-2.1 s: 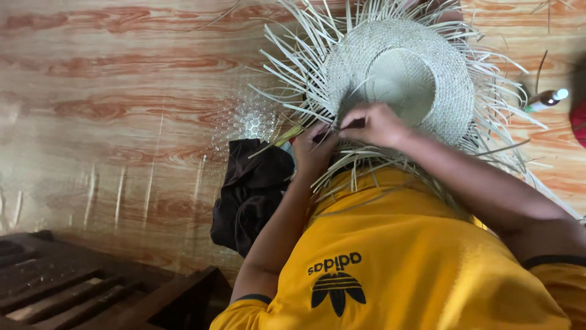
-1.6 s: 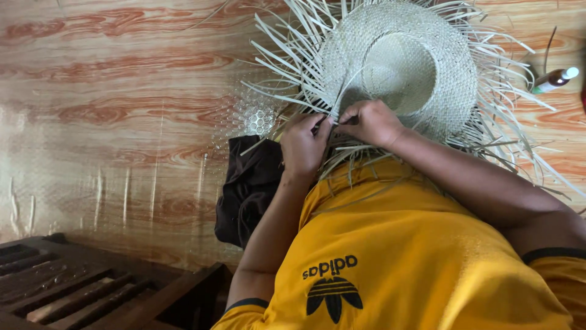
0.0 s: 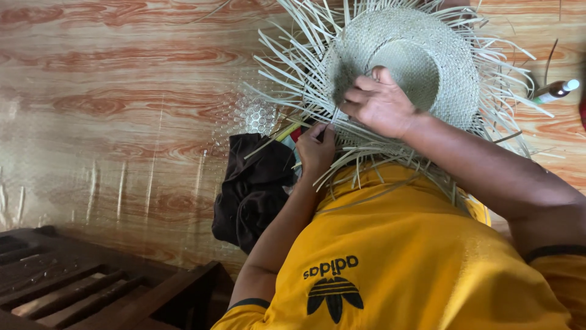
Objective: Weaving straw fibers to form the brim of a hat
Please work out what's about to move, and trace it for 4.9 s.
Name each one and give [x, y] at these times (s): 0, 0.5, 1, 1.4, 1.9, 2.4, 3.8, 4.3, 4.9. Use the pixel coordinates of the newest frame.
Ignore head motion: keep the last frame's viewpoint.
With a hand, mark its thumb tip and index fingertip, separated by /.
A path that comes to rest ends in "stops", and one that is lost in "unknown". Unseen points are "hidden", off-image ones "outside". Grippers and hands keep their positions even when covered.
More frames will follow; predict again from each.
right hand: [348, 110]/[356, 109] [331, 126]/[335, 126] [341, 129]/[338, 129] [323, 121]/[322, 111] [344, 127]/[339, 127] [330, 118]/[326, 113] [329, 126]/[342, 124] [345, 143]/[346, 132] [342, 134]/[344, 128]

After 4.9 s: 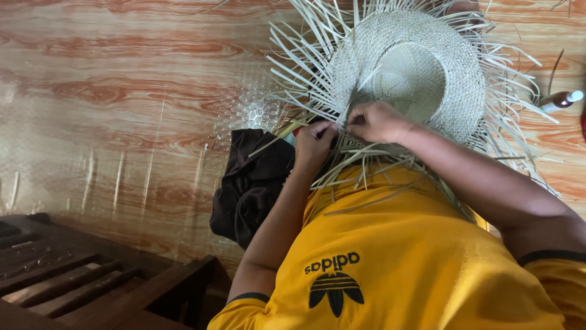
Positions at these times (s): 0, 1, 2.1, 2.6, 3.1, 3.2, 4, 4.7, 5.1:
right hand: [347, 133]/[348, 128] [346, 125]/[348, 135] [345, 117]/[348, 116] [356, 124]/[354, 117] [344, 137]/[345, 127] [340, 136]/[342, 131] [342, 127]/[337, 126] [346, 129]/[342, 130] [330, 120]/[330, 119]

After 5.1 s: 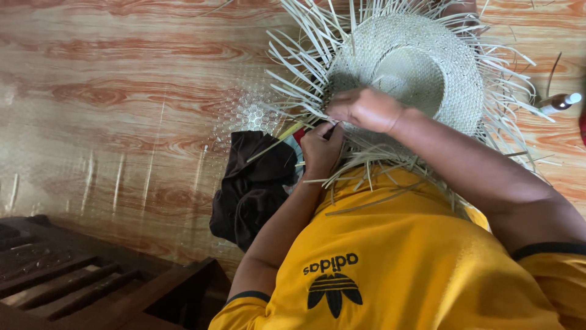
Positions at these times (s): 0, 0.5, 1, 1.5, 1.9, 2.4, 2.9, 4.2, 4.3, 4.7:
right hand: [331, 121]/[331, 120] [343, 129]/[341, 128] [361, 132]/[370, 141] [345, 121]/[349, 122] [336, 123]/[336, 118] [349, 102]/[346, 93] [340, 138]/[344, 129] [349, 110]/[354, 112] [347, 122]/[352, 120] [347, 130]/[345, 123]

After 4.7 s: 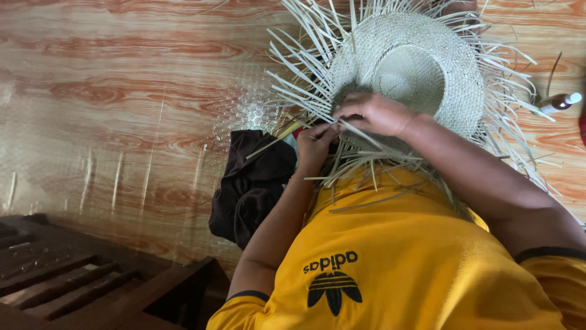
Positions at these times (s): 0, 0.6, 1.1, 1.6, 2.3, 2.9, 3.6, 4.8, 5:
right hand: [345, 129]/[343, 122] [346, 128]/[339, 130] [328, 119]/[329, 117] [347, 128]/[344, 127] [335, 122]/[331, 117] [354, 130]/[351, 130] [340, 121]/[342, 126] [347, 130]/[348, 126] [334, 117]/[340, 126]

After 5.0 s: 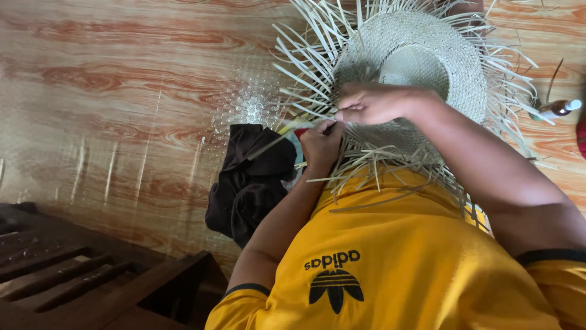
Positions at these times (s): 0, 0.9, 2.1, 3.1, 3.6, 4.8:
left hand: [340, 121]/[336, 122] [334, 113]/[332, 133] [332, 124]/[334, 119] [337, 121]/[336, 121] [335, 122]/[335, 117] [335, 120]/[336, 116]
right hand: [341, 113]/[346, 122] [344, 138]/[351, 130] [344, 124]/[342, 124] [355, 128]/[346, 116] [348, 125]/[342, 124] [346, 121]/[345, 120]

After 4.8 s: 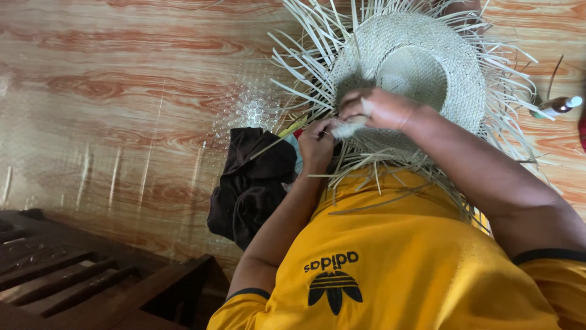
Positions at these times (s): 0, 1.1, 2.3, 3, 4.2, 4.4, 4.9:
right hand: [344, 124]/[343, 123] [355, 125]/[351, 129] [358, 87]/[350, 88] [337, 140]/[343, 139] [350, 110]/[351, 106] [352, 112]/[355, 109] [339, 128]/[342, 122]

